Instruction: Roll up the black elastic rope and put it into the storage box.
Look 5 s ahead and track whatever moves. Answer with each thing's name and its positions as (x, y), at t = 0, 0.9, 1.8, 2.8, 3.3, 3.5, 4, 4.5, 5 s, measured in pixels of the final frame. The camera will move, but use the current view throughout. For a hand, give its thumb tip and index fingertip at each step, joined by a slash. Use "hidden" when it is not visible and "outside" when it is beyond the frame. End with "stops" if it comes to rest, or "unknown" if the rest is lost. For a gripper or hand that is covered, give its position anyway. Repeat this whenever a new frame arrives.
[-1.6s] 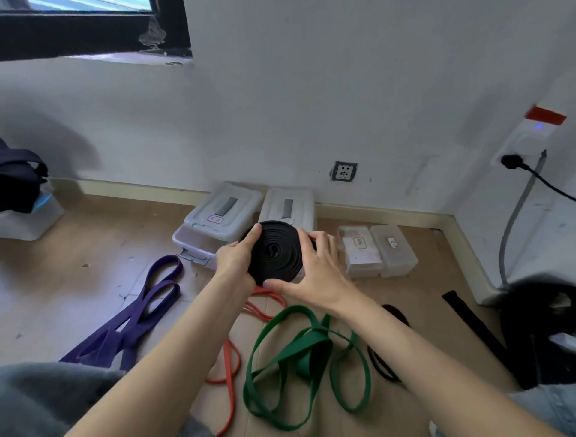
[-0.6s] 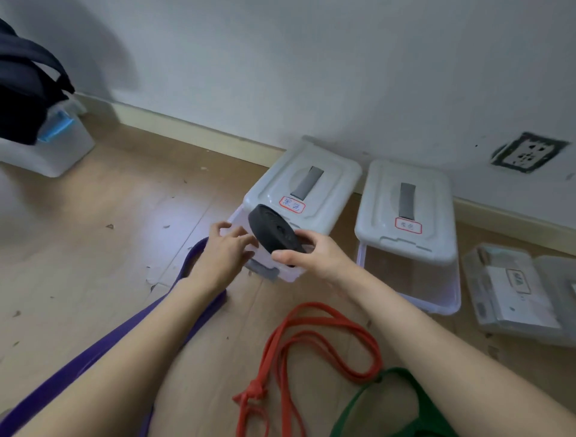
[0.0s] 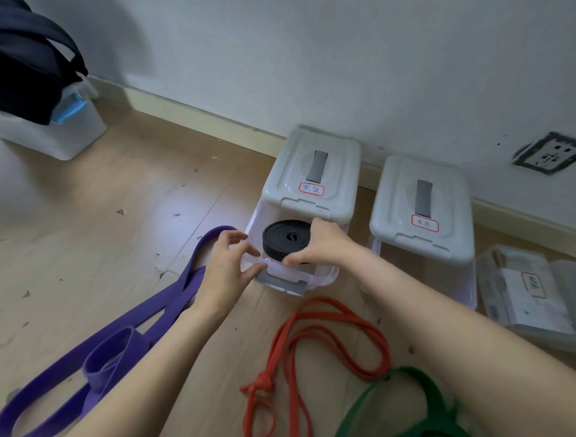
green elastic band: (419, 414) (419, 414) outside outside stops
left hand: (262, 262)/(256, 253) (265, 276)/(263, 256) outside unknown
right hand: (280, 261)/(303, 237) (320, 268)/(318, 256) outside unknown

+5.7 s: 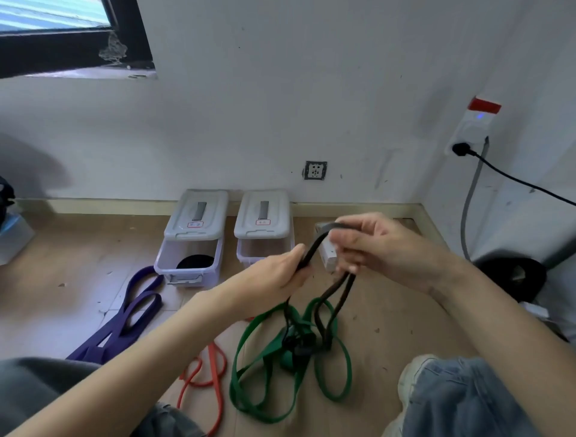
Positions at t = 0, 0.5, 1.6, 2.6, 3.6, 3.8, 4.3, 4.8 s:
thin black knotted elastic rope: (312, 252) (308, 258) (350, 327) (360, 325) (384, 323) (355, 312) (312, 264) (316, 258)
left hand: (311, 268)/(309, 272) (314, 263)/(310, 270) (317, 262)/(305, 278) (303, 251)/(308, 253) (310, 295)/(317, 290) (298, 258)/(306, 255) (305, 263)/(301, 259) (305, 270)/(306, 261)
right hand: (327, 236)/(320, 249) (336, 238)/(331, 243) (330, 290)/(319, 274) (315, 253)/(307, 235) (322, 267)/(324, 260) (313, 262)/(326, 254) (312, 259)/(301, 242) (313, 256)/(309, 243)

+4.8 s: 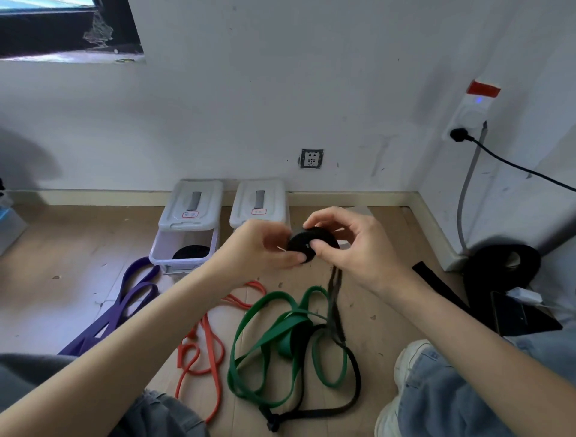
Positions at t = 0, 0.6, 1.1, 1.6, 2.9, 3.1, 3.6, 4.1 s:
thin black knotted elastic rope: (311, 244) (307, 244) (293, 217) (276, 217) (301, 248) (292, 232) (300, 231) (298, 237)
left hand: (300, 256)/(301, 247) (299, 254)/(303, 244) (294, 227)/(293, 220) (285, 218)/(288, 216) (304, 250)/(304, 239) (295, 233)/(295, 224) (293, 232)/(304, 228) (288, 227)/(301, 230)
right hand: (308, 242)/(304, 229) (304, 245)/(298, 231) (301, 240)/(314, 221) (305, 241)/(312, 224) (307, 227)/(306, 218) (311, 227)/(304, 201) (318, 222)/(308, 202) (317, 231)/(310, 211)

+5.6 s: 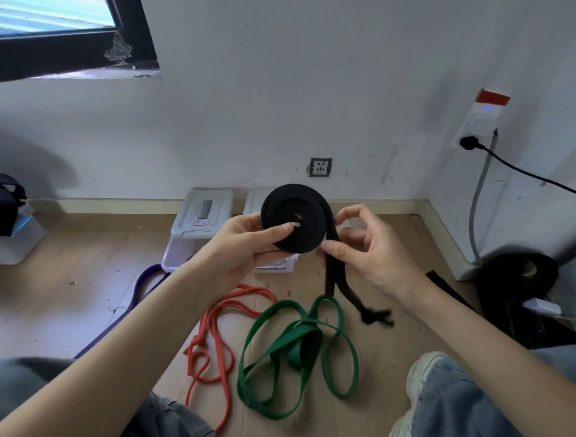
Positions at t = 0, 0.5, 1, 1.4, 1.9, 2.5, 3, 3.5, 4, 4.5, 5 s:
thin black knotted elastic rope: (295, 218) (305, 243) (302, 254) (286, 248) (316, 271) (292, 250) (301, 287) (290, 255) (293, 261) (291, 247) (285, 238)
left hand: (290, 230)/(297, 223) (303, 249)/(309, 241) (301, 217)/(307, 229) (287, 204)/(292, 228) (308, 242)/(310, 249) (278, 194)/(282, 227) (307, 227)/(300, 252) (271, 200)/(273, 229) (292, 217)/(295, 220) (278, 206)/(281, 217) (278, 207)/(278, 212)
right hand: (322, 242)/(333, 223) (326, 242)/(332, 225) (324, 244)/(320, 227) (325, 240)/(329, 231) (328, 245)/(319, 227) (316, 249)/(324, 235) (311, 257)/(313, 242) (307, 261)/(320, 244) (310, 251)/(312, 229) (320, 246)/(315, 237) (310, 253)/(309, 246)

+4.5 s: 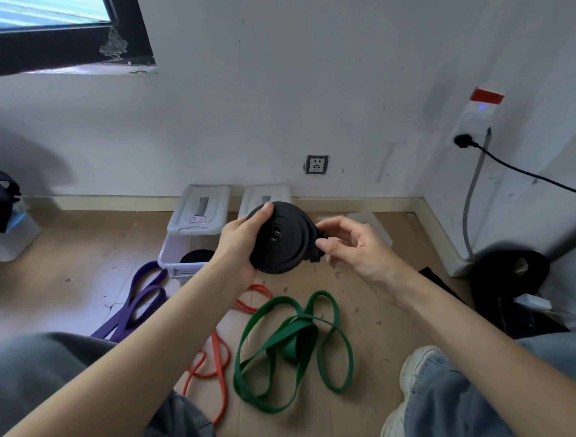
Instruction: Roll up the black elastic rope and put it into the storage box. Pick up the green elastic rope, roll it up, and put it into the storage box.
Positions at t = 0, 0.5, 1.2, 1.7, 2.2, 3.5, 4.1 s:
thin black knotted elastic rope: (282, 237) (279, 235) (200, 237) (187, 246) (182, 254) (203, 256) (203, 256)
green elastic band: (292, 345) (292, 345) (292, 345) (292, 345) (292, 345) (309, 334) (305, 310)
clear storage box with white lid: (196, 231) (196, 231) (196, 231) (189, 226) (183, 225) (202, 231) (202, 231)
left hand: (273, 202)/(276, 212) (273, 203)/(273, 208) (174, 256)/(175, 252) (172, 263)/(172, 262) (172, 263)/(172, 264) (276, 300)/(276, 283) (335, 263)/(336, 244)
right hand: (314, 241)/(310, 232) (304, 248)/(303, 241) (213, 243)/(219, 235) (202, 250)/(209, 249) (199, 261)/(207, 258) (318, 325)/(313, 313) (322, 227)/(324, 218)

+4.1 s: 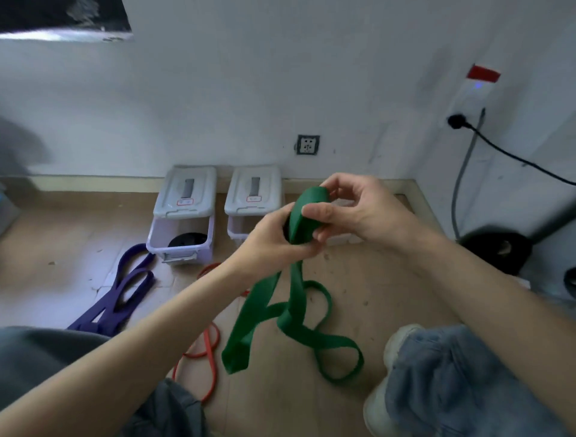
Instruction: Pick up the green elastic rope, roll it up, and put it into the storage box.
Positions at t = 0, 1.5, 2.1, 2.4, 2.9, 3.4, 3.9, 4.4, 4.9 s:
green elastic band: (292, 293) (285, 280) (303, 252) (301, 269) (311, 266) (315, 261) (308, 289) (306, 301) (322, 297)
left hand: (320, 248)/(322, 229) (301, 217)/(298, 213) (287, 190)/(301, 183) (289, 216)/(291, 222) (269, 196)/(273, 203) (282, 285)/(286, 278) (299, 245)/(299, 245) (296, 249)/(295, 245) (275, 245)/(281, 244)
right hand: (305, 212)/(308, 203) (320, 242)/(314, 186) (341, 201)/(347, 188) (302, 249)/(305, 224) (323, 235)/(329, 222) (326, 208)/(334, 194) (304, 242)/(307, 234) (297, 278)/(298, 261) (317, 292)/(312, 256)

